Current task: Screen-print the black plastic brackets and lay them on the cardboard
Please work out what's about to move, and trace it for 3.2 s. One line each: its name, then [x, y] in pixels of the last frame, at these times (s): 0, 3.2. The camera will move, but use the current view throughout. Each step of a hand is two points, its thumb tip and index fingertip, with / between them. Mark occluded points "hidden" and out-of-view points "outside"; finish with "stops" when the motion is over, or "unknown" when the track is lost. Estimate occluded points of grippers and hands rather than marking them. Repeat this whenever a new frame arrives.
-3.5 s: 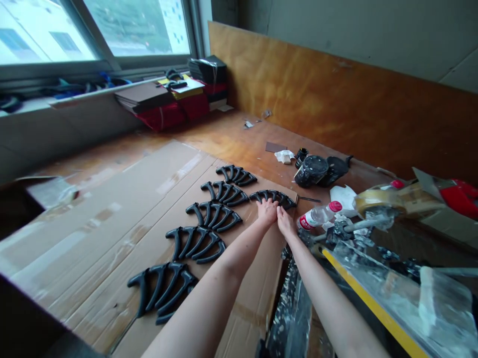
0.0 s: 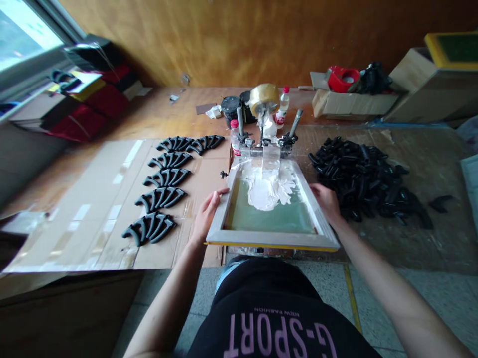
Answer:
right hand: [310, 187]/[303, 187] [300, 178]/[296, 174]

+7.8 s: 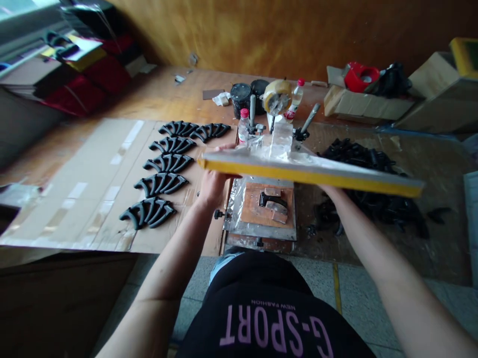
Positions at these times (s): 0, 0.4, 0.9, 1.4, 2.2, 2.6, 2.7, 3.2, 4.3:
yellow-edged screen printing frame: [299, 169] [318, 134] [318, 134] [318, 134] [318, 134] [318, 134] [299, 169] [267, 200] [302, 166]
ink-covered squeegee: [282, 138] [282, 138] [282, 138] [282, 138] [282, 138] [282, 138] [282, 138] [269, 182] [283, 138]
black plastic bracket: [273, 200] [257, 200] [198, 200] stops
left hand: [220, 147]/[235, 151] [260, 200]/[264, 207] [204, 198]/[209, 211] [203, 203]/[202, 215] [213, 149]/[230, 153] [207, 136]/[228, 136] [210, 147]/[232, 153] [237, 202]/[235, 193] [219, 146]/[232, 148]
right hand: [304, 166]/[304, 170] [264, 205]/[265, 207] [328, 208]/[323, 205] [332, 212]/[324, 208] [274, 204]/[266, 199] [318, 169]/[314, 166] [322, 164]/[317, 161] [272, 186]/[270, 184] [305, 172]/[305, 174]

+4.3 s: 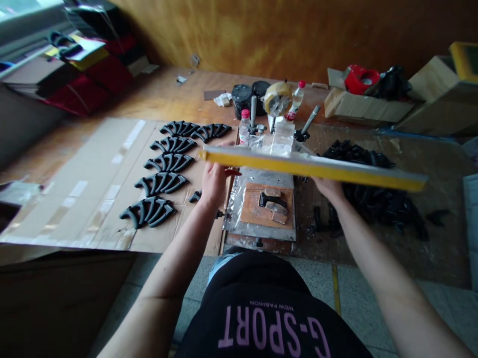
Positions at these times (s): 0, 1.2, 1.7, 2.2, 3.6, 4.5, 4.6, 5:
yellow-edged screen printing frame: [302, 166] [323, 137] [323, 137] [278, 202] [302, 166] [320, 139] stops
black plastic bracket: [273, 200] hidden hidden [194, 203] stops
black plastic bracket: hidden [316, 226] [269, 201] hidden [272, 200] [184, 221] [187, 215] [187, 214]
right hand: [305, 173]/[305, 175] [324, 219]/[313, 218] [276, 202]/[268, 199] unknown

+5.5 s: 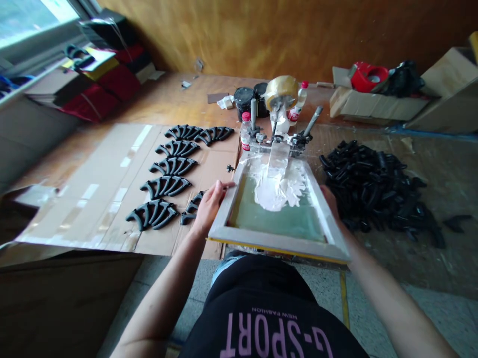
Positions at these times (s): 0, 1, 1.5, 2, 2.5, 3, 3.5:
yellow-edged screen printing frame: [276, 206] [269, 206] [317, 153] [319, 141] stops
ink-covered squeegee: [279, 160] [273, 195] [284, 133] stops
black plastic bracket: [220, 195] [220, 195] [220, 195] [220, 195] [219, 191] [217, 190] [218, 154]
black plastic bracket: [212, 198] [212, 198] [212, 198] [212, 198] [211, 194] [208, 193] [209, 155]
black plastic bracket: [205, 201] [205, 201] [205, 201] [205, 201] [202, 198] [199, 198] [201, 158]
black plastic bracket: [193, 205] [193, 205] [193, 205] [193, 205] [188, 208] [185, 207] [188, 163]
black plastic bracket: [187, 217] [187, 217] [187, 217] [187, 217] [183, 218] [182, 216] [183, 168]
black plastic bracket: hidden hidden [274, 204] [227, 218] [190, 236] [195, 230] [202, 200]
left hand: [224, 182]/[234, 183] [238, 204]/[233, 195] [219, 136]/[234, 142] [234, 215]/[243, 221] [196, 230]/[203, 244] [201, 225]/[205, 238] [207, 198]/[209, 208]

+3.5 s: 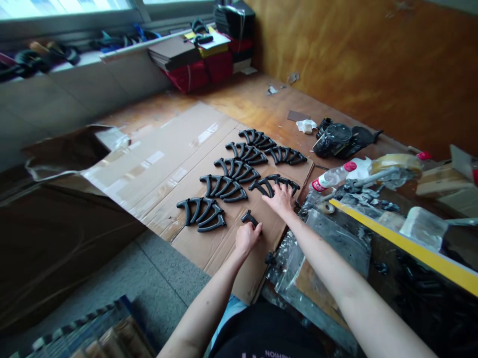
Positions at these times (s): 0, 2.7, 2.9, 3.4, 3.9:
yellow-edged screen printing frame: [407, 249] [363, 295] [344, 287] [335, 279] [372, 312]
ink-covered squeegee: outside outside [422, 295] [368, 303] [376, 249]
black plastic bracket: [293, 185] [323, 199] stops
black plastic bracket: [285, 182] [316, 195] stops
black plastic bracket: [276, 182] [309, 193] stops
black plastic bracket: [267, 185] [302, 192] stops
black plastic bracket: [258, 187] [295, 193] stops
black plastic bracket: [249, 219] hidden [292, 251] stops
left hand: [260, 224]/[256, 234] [348, 266]/[336, 256] [316, 272]/[302, 245] [306, 264]/[296, 245] [336, 268]/[324, 254]
right hand: [265, 198]/[273, 190] [421, 294]/[407, 276] [380, 267]/[390, 252] [358, 304]/[351, 301] [420, 263]/[429, 245]

